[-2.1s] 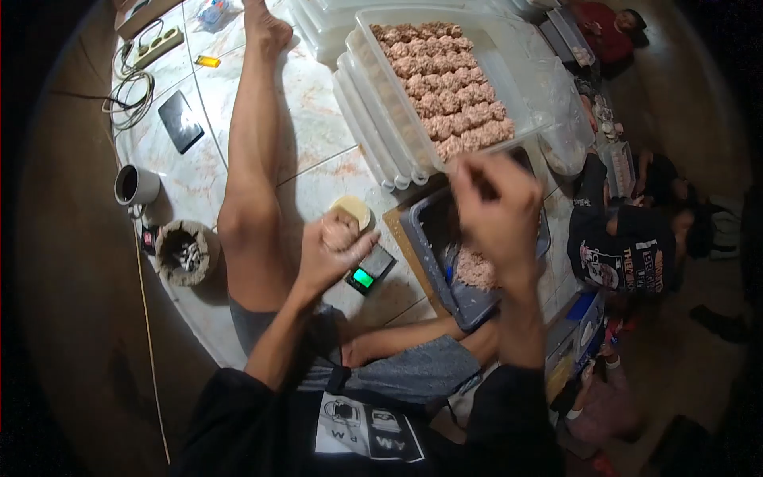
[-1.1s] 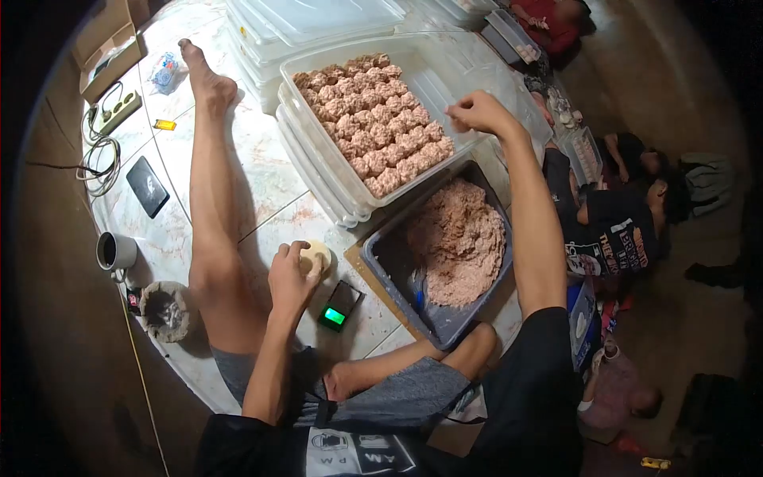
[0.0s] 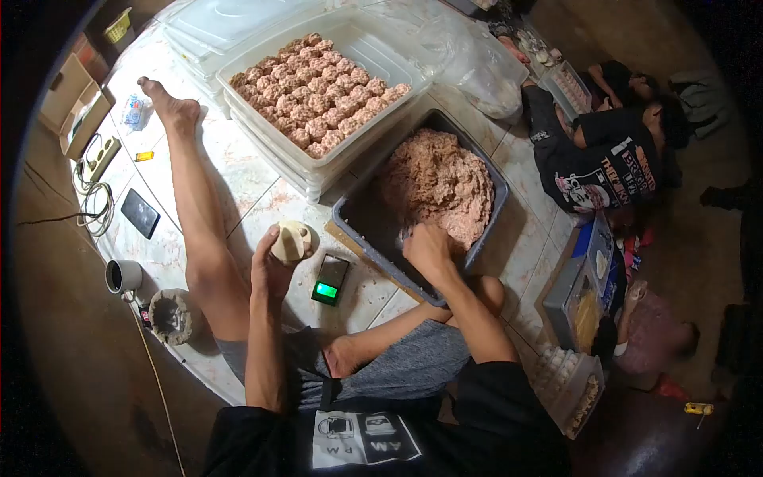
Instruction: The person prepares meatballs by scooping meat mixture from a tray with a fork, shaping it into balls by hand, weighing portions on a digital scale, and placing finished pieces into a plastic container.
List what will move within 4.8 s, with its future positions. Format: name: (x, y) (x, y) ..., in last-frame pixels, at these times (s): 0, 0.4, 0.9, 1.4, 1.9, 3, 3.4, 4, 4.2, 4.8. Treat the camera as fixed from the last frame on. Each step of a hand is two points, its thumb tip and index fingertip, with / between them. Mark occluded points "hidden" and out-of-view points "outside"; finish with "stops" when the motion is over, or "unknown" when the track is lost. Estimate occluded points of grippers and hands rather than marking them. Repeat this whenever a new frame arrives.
fork with blue handle: (408, 234) (405, 236) (401, 239) (335, 272) (309, 272) (326, 268) (353, 262) hidden hidden hidden
meat dumpling in round wrapper: (290, 242) (284, 242) (280, 241) (307, 251) (300, 254) (306, 262) (330, 282) (319, 267) (309, 259) (320, 270)
left hand: (273, 229)/(290, 224) (273, 234)/(288, 223) (266, 233)/(286, 218) (322, 248)/(327, 239) (255, 238)/(307, 236) (273, 232)/(322, 238) (326, 270)/(339, 258) (339, 279)/(326, 268) (340, 267)/(320, 259) (347, 277)/(329, 266)
right hand: (412, 240)/(416, 238) (401, 215)/(404, 219) (420, 245)/(421, 246) (343, 270)/(347, 272) (336, 275)/(336, 271) (342, 264)/(346, 255) (343, 262)/(349, 268) (349, 283)/(348, 282) (352, 288)/(350, 286) (352, 293)/(348, 289)

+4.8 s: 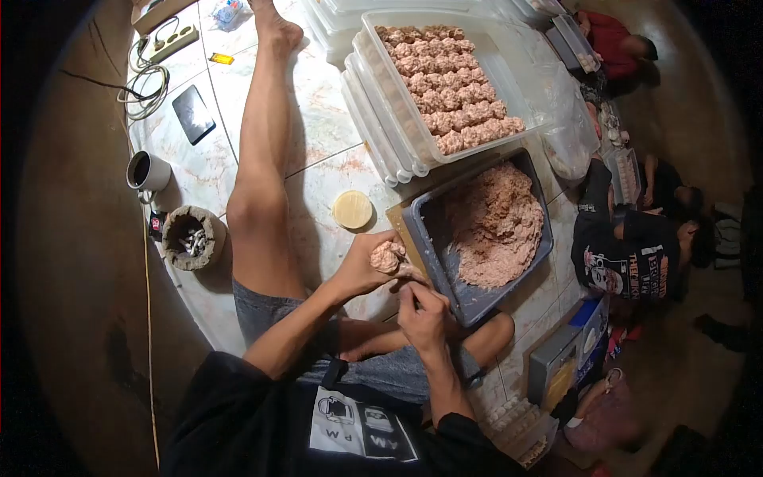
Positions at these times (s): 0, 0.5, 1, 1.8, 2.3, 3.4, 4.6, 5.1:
fork with blue handle: hidden (421, 271) (445, 277) (419, 280) (431, 282) (444, 291) (475, 273) (492, 279)
meat dumpling in round wrapper: (386, 256) (382, 241) (378, 235) (391, 251) (394, 261) (402, 264) (382, 256) (395, 254)
left hand: (412, 274)/(399, 256) (404, 265)/(392, 247) (410, 267)/(393, 243) (405, 261)/(391, 254) (401, 264)/(397, 257) (409, 282)/(414, 269) (408, 257)/(386, 261) (417, 273)/(408, 249)
right hand: (406, 289)/(403, 284) (421, 285)/(420, 283) (429, 285)/(427, 282) (420, 284)/(422, 289) (424, 285)/(425, 290) (435, 294)/(437, 288) (469, 283)/(472, 272) (423, 285)/(436, 244)

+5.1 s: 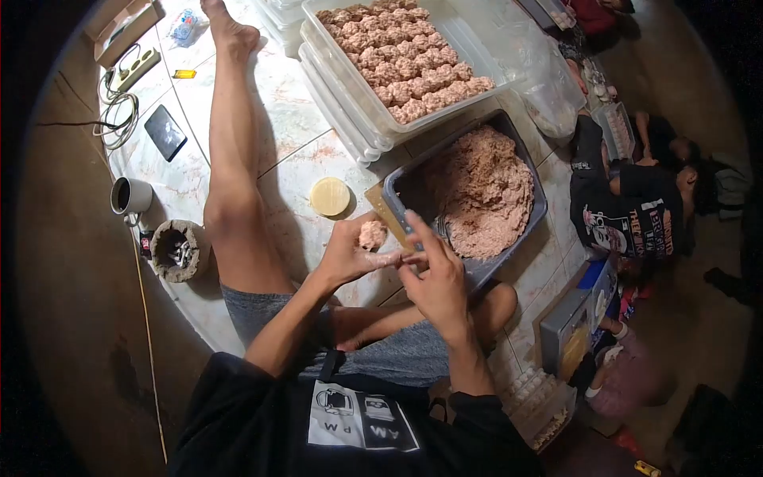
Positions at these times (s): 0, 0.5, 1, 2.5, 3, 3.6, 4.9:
fork with blue handle: (445, 236) (445, 236) (468, 242) (452, 209) (411, 258) (451, 201) (378, 254)
meat dumpling in round wrapper: hidden (336, 194) (335, 193) (346, 207) (348, 214) (335, 211) (358, 220)
left hand: (397, 252)/(385, 228) (340, 204)/(331, 191) (338, 209)/(341, 199) (338, 187)/(354, 185) (371, 215)/(366, 210) (312, 183)/(344, 185) (331, 187)/(370, 202)
right hand: (403, 263)/(409, 219) (358, 253)/(357, 229) (452, 245)/(454, 246) (430, 202)/(429, 202) (398, 249)/(400, 243) (446, 200)/(447, 199) (384, 244)/(390, 238)

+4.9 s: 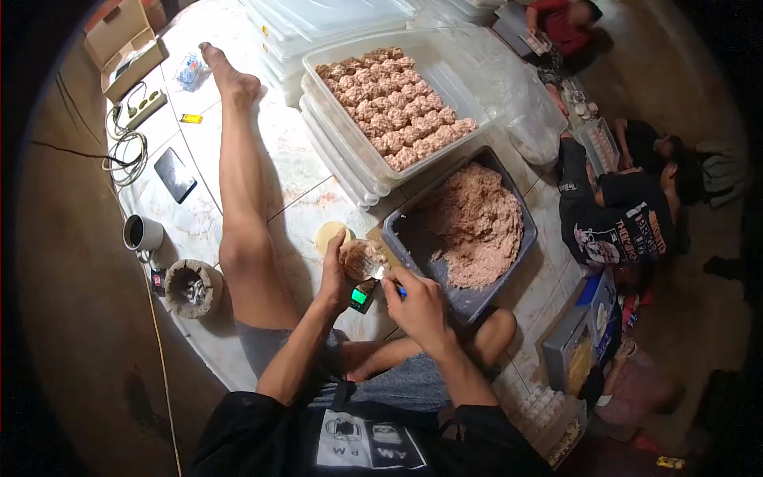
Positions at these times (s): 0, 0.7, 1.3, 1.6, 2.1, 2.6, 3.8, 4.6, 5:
fork with blue handle: (387, 279) (419, 240) (399, 320) (410, 314) (400, 308) (415, 295) (425, 292) (408, 291) (450, 274)
meat dumpling in round wrapper: (362, 259) (383, 258) (393, 281) (398, 290) (385, 277) (372, 275) (374, 261) (381, 273) (404, 259)
left hand: (337, 230)/(372, 242) (403, 268)/(396, 258) (403, 297)/(396, 265) (404, 306)/(395, 283) (402, 297)/(396, 275) (392, 282)/(382, 257) (400, 280)/(382, 269) (384, 275)/(373, 273) (412, 271)/(406, 259)
right hand: (388, 279)/(392, 273) (411, 244)/(419, 249) (410, 301)/(406, 292) (416, 311)/(415, 302) (403, 302)/(397, 289) (419, 302)/(418, 296) (423, 292)/(424, 290) (407, 286)/(408, 287) (452, 269)/(451, 259)

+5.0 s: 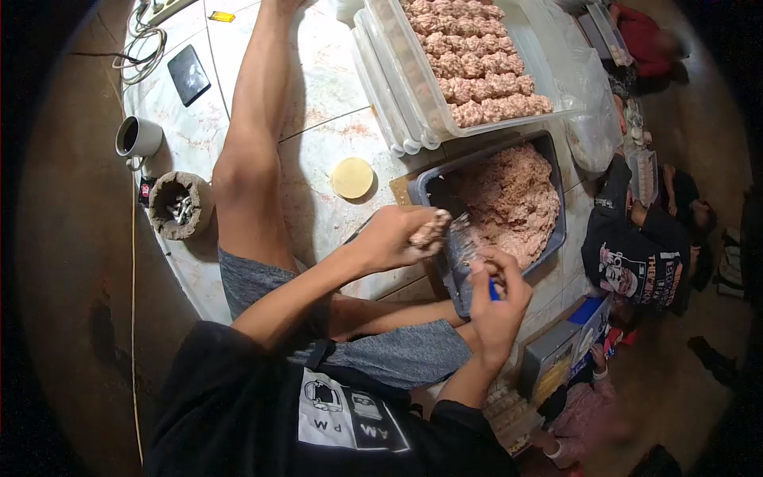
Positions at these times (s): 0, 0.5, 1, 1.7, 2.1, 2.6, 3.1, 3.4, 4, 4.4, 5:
fork with blue handle: (479, 265) (478, 256) (483, 271) (476, 260) (487, 261) (521, 228) (443, 279) (444, 283) (486, 272) (531, 267) (547, 263)
meat dumpling in round wrapper: (430, 229) (442, 238) (435, 244) (433, 264) (432, 274) (424, 253) (408, 246) (411, 252) (413, 254) (412, 245) (405, 226)
left hand: (436, 245)/(433, 229) (444, 257)/(446, 234) (441, 265)/(470, 216) (431, 283)/(466, 222) (419, 277)/(460, 233) (433, 285)/(442, 254) (412, 258)/(410, 244) (418, 253)/(418, 236) (428, 256)/(453, 217) (431, 260)/(443, 217) (431, 251)/(416, 241)
right hand: (483, 260)/(485, 248) (484, 261)/(486, 255) (484, 274)/(489, 269) (479, 264)/(482, 264) (491, 273)/(495, 270) (524, 231)/(523, 232) (445, 285)/(451, 287) (445, 291)/(450, 295) (490, 282)/(494, 282) (538, 273)/(539, 267) (550, 271)/(552, 269)

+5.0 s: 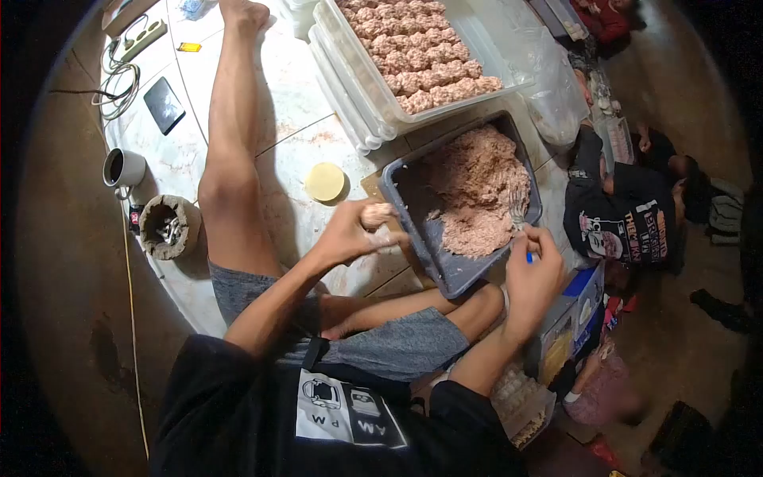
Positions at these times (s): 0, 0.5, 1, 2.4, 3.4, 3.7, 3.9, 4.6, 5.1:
fork with blue handle: (521, 231) (426, 262) (415, 273) (435, 232) stops
meat dumpling in round wrapper: (376, 215) (379, 234) (375, 238) (515, 119) hidden hidden hidden (499, 80) (499, 80)
left hand: (404, 234)/(388, 228) (386, 238)/(369, 235) (401, 232)/(384, 215) (352, 242)/(360, 219) (360, 216)/(352, 194) (350, 193)/(343, 185) (327, 168)/(327, 174) (328, 164)/(328, 175) (327, 161)/(327, 173)
right hand: (522, 235)/(525, 233) (425, 264)/(425, 257) (413, 271)/(414, 267) (515, 121)/(516, 104) (490, 42)/(511, 71) (486, 48)/(503, 74) (477, 59)/(491, 54) (352, 230)/(356, 218) (348, 240)/(340, 218)

